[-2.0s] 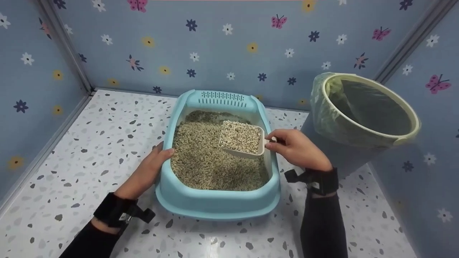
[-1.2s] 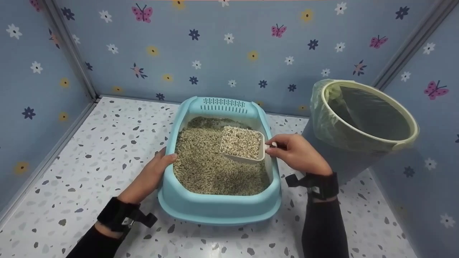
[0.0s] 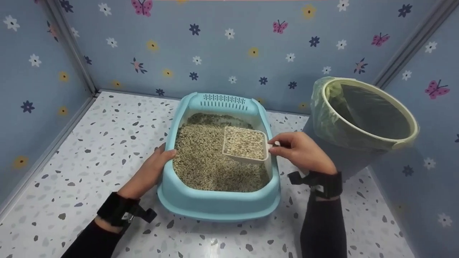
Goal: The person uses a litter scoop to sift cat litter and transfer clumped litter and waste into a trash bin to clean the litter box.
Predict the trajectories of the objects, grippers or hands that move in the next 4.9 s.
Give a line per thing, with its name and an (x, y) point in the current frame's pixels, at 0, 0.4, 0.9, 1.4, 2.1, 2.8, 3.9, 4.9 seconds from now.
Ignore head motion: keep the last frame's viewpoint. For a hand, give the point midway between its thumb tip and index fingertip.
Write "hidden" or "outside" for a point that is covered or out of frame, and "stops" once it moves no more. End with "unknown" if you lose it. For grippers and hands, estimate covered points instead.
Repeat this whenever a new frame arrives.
beige slotted litter scoop: (246, 145) (246, 145) (247, 147) (239, 150) (246, 152) (244, 153) (248, 154) (240, 157)

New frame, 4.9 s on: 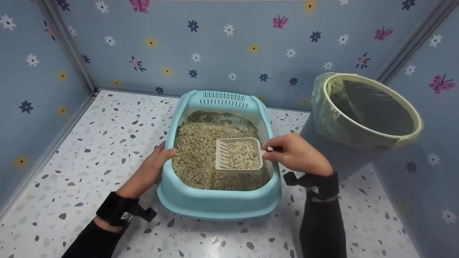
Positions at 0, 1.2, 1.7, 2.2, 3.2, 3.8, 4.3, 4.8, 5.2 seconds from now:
beige slotted litter scoop: (240, 155) (251, 148) (244, 150) (240, 154) (245, 151) (244, 151) (244, 150) stops

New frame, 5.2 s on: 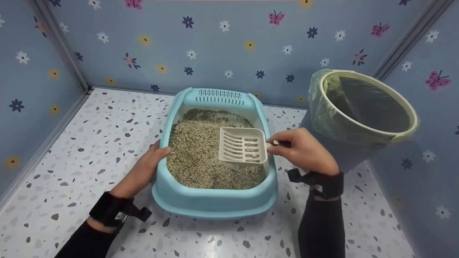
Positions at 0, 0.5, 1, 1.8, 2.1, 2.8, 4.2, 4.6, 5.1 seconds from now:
beige slotted litter scoop: (243, 145) (238, 145) (255, 117) (352, 69) (364, 76) (361, 87) (305, 74) (256, 98) (232, 125)
right hand: (256, 146) (255, 146) (272, 125) (362, 91) (375, 100) (390, 103) (325, 93) (276, 110) (249, 131)

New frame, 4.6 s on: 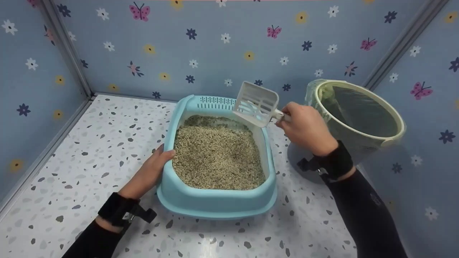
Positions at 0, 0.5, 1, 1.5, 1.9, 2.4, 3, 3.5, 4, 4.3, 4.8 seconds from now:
beige slotted litter scoop: (256, 105) (233, 131) (228, 138) (226, 144) (225, 148) (226, 151) (235, 154) stops
right hand: (275, 116) (250, 136) (244, 141) (242, 145) (241, 153) (234, 155) (251, 124) (266, 134) (263, 140) (262, 142) (260, 144)

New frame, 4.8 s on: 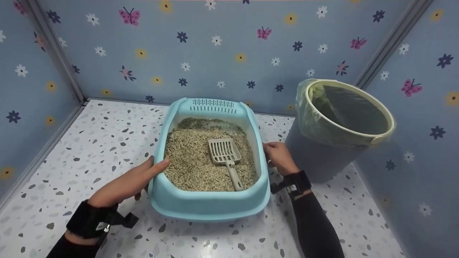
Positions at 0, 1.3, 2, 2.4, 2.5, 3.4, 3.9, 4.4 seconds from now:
left hand: (160, 152) (162, 152) (159, 158) (153, 151) (149, 152) (141, 139) (139, 132) (137, 141)
right hand: (254, 145) (257, 151) (259, 146) (262, 144) (263, 141) (265, 148) (268, 151) (275, 149)

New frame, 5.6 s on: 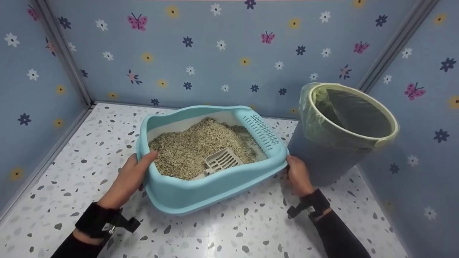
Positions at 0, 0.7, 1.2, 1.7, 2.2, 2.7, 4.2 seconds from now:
left hand: (152, 148) (146, 144) (145, 141) (143, 151) (138, 147) (147, 158) (143, 151)
right hand: (282, 157) (284, 158) (282, 164) (277, 153) (277, 162) (275, 154) (271, 154)

